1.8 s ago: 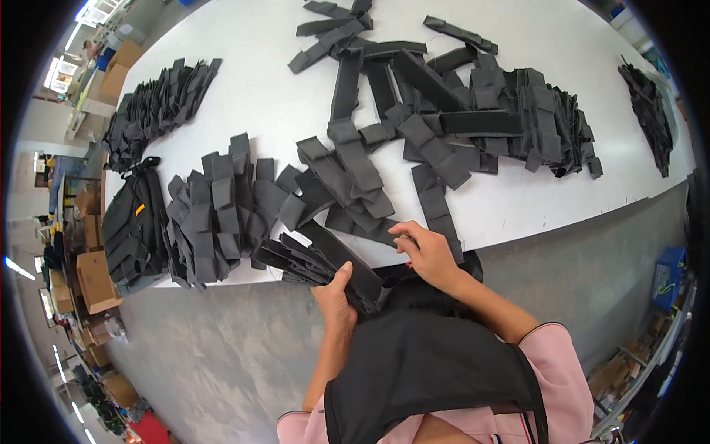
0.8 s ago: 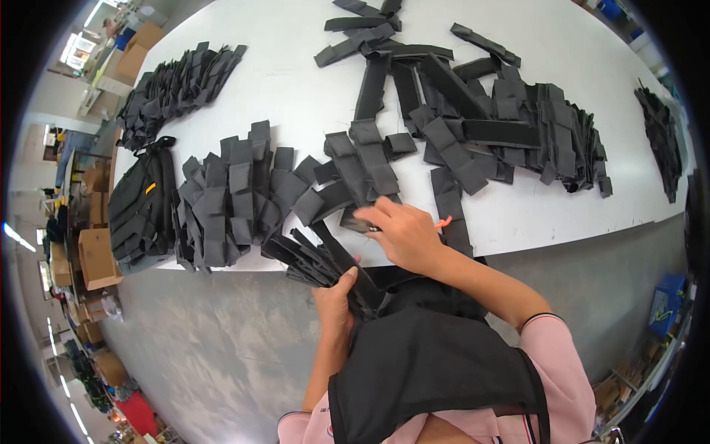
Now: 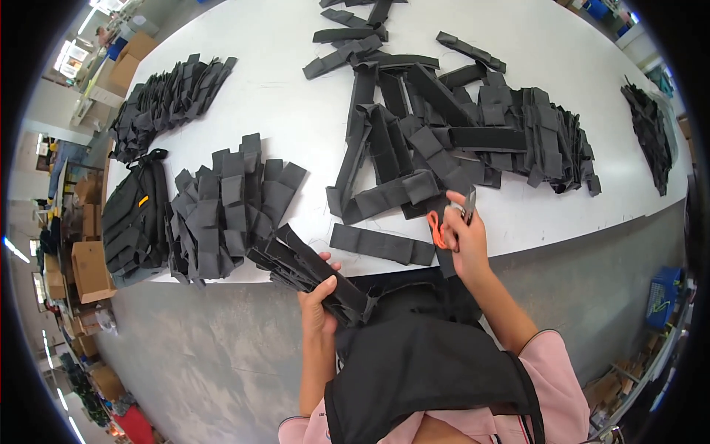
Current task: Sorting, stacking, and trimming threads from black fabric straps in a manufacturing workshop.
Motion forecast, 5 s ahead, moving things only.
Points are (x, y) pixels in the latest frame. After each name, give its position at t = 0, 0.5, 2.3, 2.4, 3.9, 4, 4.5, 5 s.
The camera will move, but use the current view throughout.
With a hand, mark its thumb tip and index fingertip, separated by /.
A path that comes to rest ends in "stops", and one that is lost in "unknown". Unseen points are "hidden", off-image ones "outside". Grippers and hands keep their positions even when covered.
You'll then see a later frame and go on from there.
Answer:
thread snips with orange cord: (468, 208) (402, 257) (348, 250) (345, 249) (372, 268) (354, 263) (381, 231) (374, 227)
thick bundle of black straps: (309, 274) (285, 284) (303, 297) (303, 297) (347, 251) (339, 261) (326, 271) (326, 275)
black fabric strap: (382, 244) (359, 261) hidden hidden hidden hidden hidden hidden
black fabric strap: (443, 235) (436, 217) hidden hidden hidden hidden hidden hidden
left hand: (336, 279)/(319, 254) (299, 283)/(292, 264) (332, 318)/(319, 283) (333, 319)/(321, 284) (359, 257)/(357, 238) (338, 264)/(344, 248) (342, 274)/(335, 253) (352, 284)/(338, 262)
right hand: (438, 214)/(436, 203) (407, 262)/(396, 235) (358, 256)/(354, 246) (355, 255)/(351, 246) (385, 269)/(363, 258) (367, 275)/(341, 256) (388, 239)/(384, 222) (379, 233)/(373, 225)

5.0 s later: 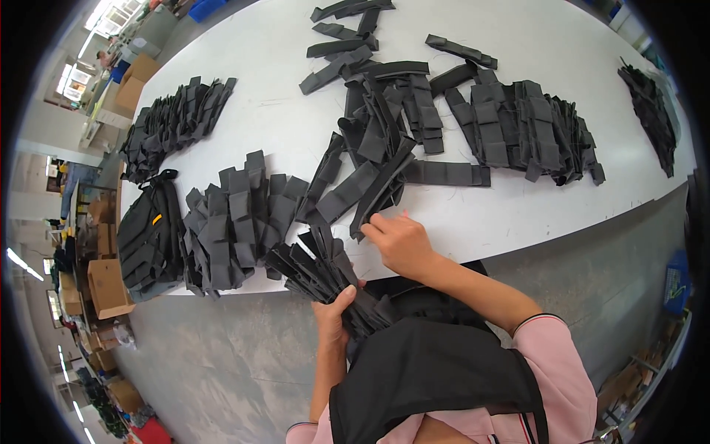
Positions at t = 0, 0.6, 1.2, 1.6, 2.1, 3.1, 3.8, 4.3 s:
thread snips with orange cord: (373, 232) (399, 212) (377, 266) (386, 260) (344, 229) (344, 226) (384, 236) (355, 276)
thick bundle of black straps: (330, 280) (301, 246) (341, 238) (319, 270) (309, 273) (305, 275) (294, 263) (334, 269)
black fabric strap: (383, 189) (383, 189) (383, 189) (383, 189) (373, 194) (377, 210) (395, 240) (349, 244)
left hand: (353, 288)/(341, 267) (332, 259)/(309, 233) (364, 249)/(352, 231) (336, 272)/(326, 258) (334, 280)/(319, 262) (335, 287)/(315, 262) (313, 276)/(301, 256) (349, 280)/(344, 262)
right hand: (378, 238)/(371, 230) (387, 222)/(398, 208) (376, 270)/(380, 241) (375, 263)/(370, 248) (354, 237)/(352, 227) (357, 238)/(358, 229) (383, 243)/(387, 236) (348, 287)/(341, 255)

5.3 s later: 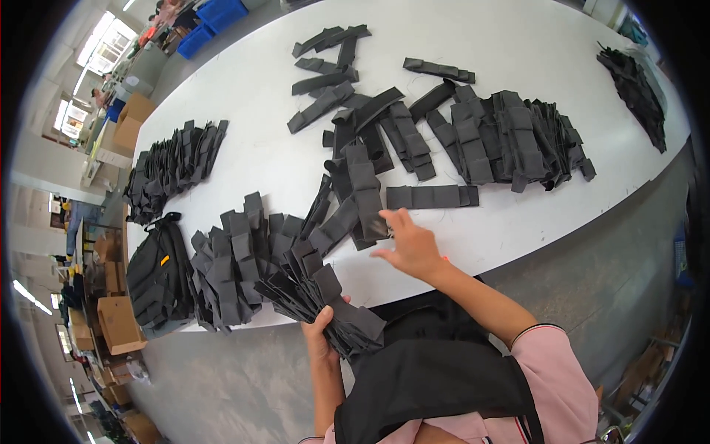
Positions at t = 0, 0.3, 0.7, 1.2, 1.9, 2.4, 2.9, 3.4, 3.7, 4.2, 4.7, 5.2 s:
thread snips with orange cord: (383, 229) (399, 201) (402, 312) (419, 269) (359, 262) (422, 230) (351, 273) (343, 266) (376, 266) (396, 291) (420, 286) (411, 260)
thick bundle of black straps: (318, 300) (318, 276) (349, 266) (293, 209) (259, 95) (282, 254) (301, 314) (300, 315) (283, 281) (442, 132) (479, 158) (479, 158)
black fabric strap: (366, 194) (374, 176) (378, 255) hidden hidden hidden hidden hidden hidden hidden hidden hidden
left hand: (330, 309)/(325, 290) (326, 287)/(328, 268) (358, 276)/(366, 267) (315, 218)/(326, 207) (307, 59)/(311, 64) (304, 282)/(300, 252) (320, 331)/(317, 310) (319, 334)/(316, 310) (312, 307)/(308, 279) (497, 137)/(447, 106) (498, 148)/(486, 138) (351, 255)/(339, 242)
right hand: (380, 246)/(382, 221) (395, 209)/(398, 199) (399, 307)/(390, 301) (401, 274)/(399, 266) (371, 268)/(355, 264) (425, 233)/(421, 220) (362, 280)/(361, 271) (351, 274)/(353, 268) (379, 273)/(377, 264) (398, 302)/(399, 288) (417, 297)/(416, 282) (405, 262)/(399, 268)

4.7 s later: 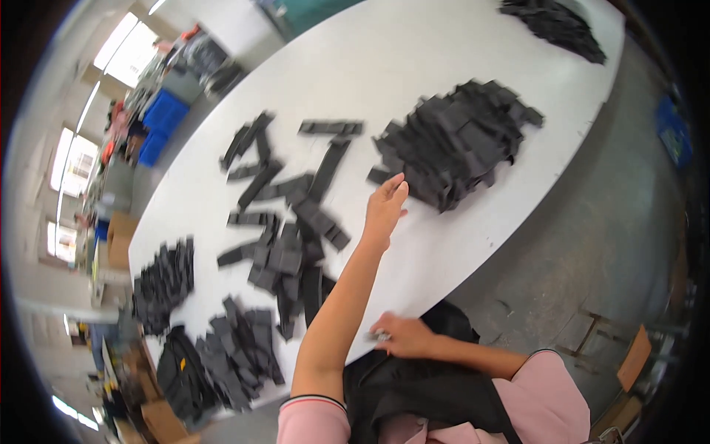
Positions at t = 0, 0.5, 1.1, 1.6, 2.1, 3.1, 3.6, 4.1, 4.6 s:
thread snips with orange cord: (380, 335) (363, 317) (361, 320) (382, 332) (340, 333) (320, 342) (404, 312) (359, 326) (354, 326)
small bundle of black straps: hidden (319, 302) (177, 240) (307, 331) (322, 361) (316, 369) (339, 332) (333, 357) (323, 359)
black fabric strap: hidden hidden hidden hidden (333, 329) (333, 329) (350, 329) (312, 351) hidden
left hand: (399, 188)/(391, 178) (312, 327)/(298, 320) (170, 221)/(181, 210) (302, 317)/(303, 303) (319, 359)/(320, 349) (315, 368)/(314, 358) (350, 340)/(345, 318) (325, 353)/(342, 341) (317, 360)/(331, 346)
right hand: (380, 346)/(376, 333) (357, 321)/(356, 325) (350, 324)/(346, 329) (369, 331)/(363, 329) (351, 338)/(342, 328) (332, 346)/(327, 340) (398, 320)/(397, 310) (367, 330)/(359, 321) (362, 330)/(357, 324)

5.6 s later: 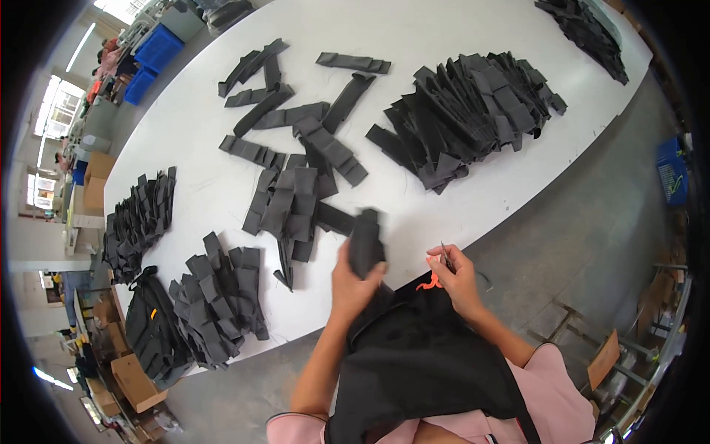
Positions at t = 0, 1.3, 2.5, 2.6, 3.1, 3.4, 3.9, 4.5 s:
thread snips with orange cord: (447, 259) (370, 220) (379, 160) (382, 163) (360, 253) (376, 253) (387, 293) (359, 313)
small bundle of black straps: (366, 261) (311, 303) (284, 292) (282, 290) (387, 148) (409, 152) stops
few stacked black straps: hidden hidden hidden hidden hidden hidden (349, 288) (281, 239)
black fabric strap: hidden (350, 184) (324, 149) (322, 139) hidden hidden hidden hidden
left hand: (374, 262)/(362, 240) (298, 302)/(301, 287) (262, 289)/(267, 274) (261, 288)/(267, 273) (406, 120)/(394, 120) (400, 125)/(348, 103) (340, 301)/(362, 278) (297, 233)/(292, 219)
right hand: (427, 262)/(426, 254) (356, 233)/(347, 224) (364, 187)/(362, 175) (365, 186)/(361, 176) (342, 268)/(354, 266) (359, 267)/(366, 266) (381, 316)/(385, 307) (347, 325)/(336, 311)

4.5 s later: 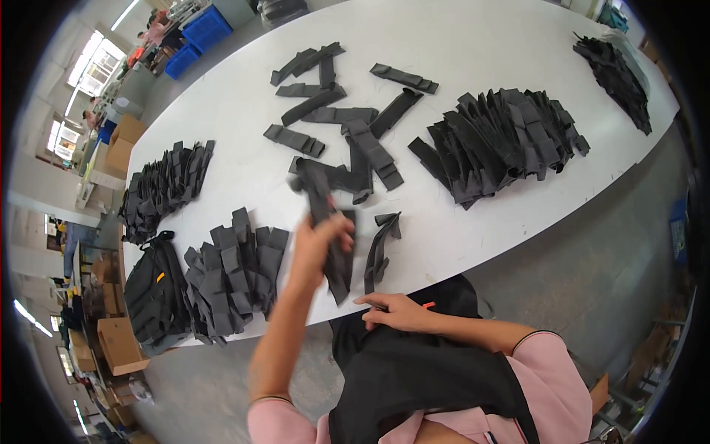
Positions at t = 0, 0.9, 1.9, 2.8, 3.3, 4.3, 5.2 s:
thread snips with orange cord: (377, 307) (376, 273) (336, 298) (348, 288) (339, 296) (409, 268) (317, 290)
few stacked black straps: (324, 222) (327, 316) (296, 319) (318, 316) (311, 322) (349, 275) (310, 329)
black fabric strap: hidden (308, 258) (308, 258) (291, 307) (284, 314) hidden hidden
black fabric strap: hidden hidden hidden (323, 212) (323, 212) (323, 225) (323, 255)
left hand: (342, 218)/(336, 207) (313, 307)/(328, 300) (286, 312)/(295, 305) (312, 321)/(330, 307) (309, 330)/(326, 316) (362, 302)/(344, 278) (303, 339)/(321, 317)
right hand: (365, 317)/(355, 303) (375, 281)/(377, 268) (348, 300)/(341, 292) (358, 292)/(350, 283) (349, 302)/(342, 296) (392, 269)/(387, 269) (329, 297)/(327, 293)

